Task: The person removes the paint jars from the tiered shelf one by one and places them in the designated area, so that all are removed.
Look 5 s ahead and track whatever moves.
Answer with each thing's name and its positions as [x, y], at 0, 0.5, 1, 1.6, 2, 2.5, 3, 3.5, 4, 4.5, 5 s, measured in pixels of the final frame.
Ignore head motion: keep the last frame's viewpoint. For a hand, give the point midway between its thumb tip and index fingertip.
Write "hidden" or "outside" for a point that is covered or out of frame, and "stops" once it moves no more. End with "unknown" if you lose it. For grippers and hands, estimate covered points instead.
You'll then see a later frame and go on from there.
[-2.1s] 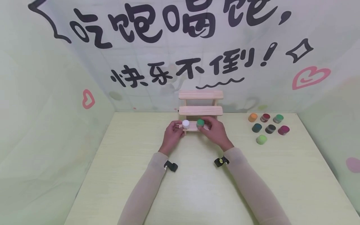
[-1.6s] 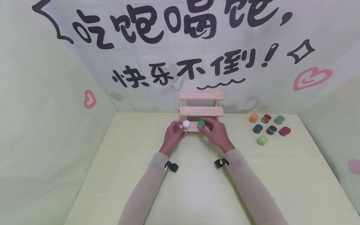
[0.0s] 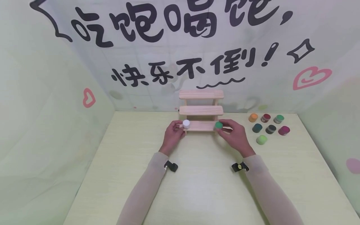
green paint jar: [218, 126] [228, 129] [243, 130] [260, 132] [268, 135] [274, 137] [276, 140] stops
right hand: [219, 126] [229, 128] [244, 130] [262, 131] [270, 134] [276, 137] [279, 139] [280, 139] [283, 137] [281, 133] [264, 129]

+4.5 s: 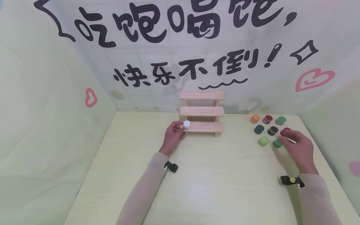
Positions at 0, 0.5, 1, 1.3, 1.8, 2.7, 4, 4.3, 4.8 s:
white paint jar: [187, 125] [187, 125] [187, 125] [187, 125] [187, 125] [187, 125] [192, 125] [198, 125] [209, 127]
right hand: [283, 134] [266, 130] [249, 128] [238, 126] [223, 125] [195, 124] [192, 125] [198, 125] [209, 127]

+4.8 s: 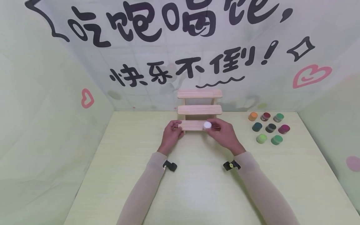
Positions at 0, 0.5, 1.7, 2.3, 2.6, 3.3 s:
white paint jar: [207, 126] [219, 131] [259, 136] [278, 135] [285, 136] [292, 141]
right hand: [207, 126] [220, 130] [261, 136] [280, 135] [287, 136] [294, 139]

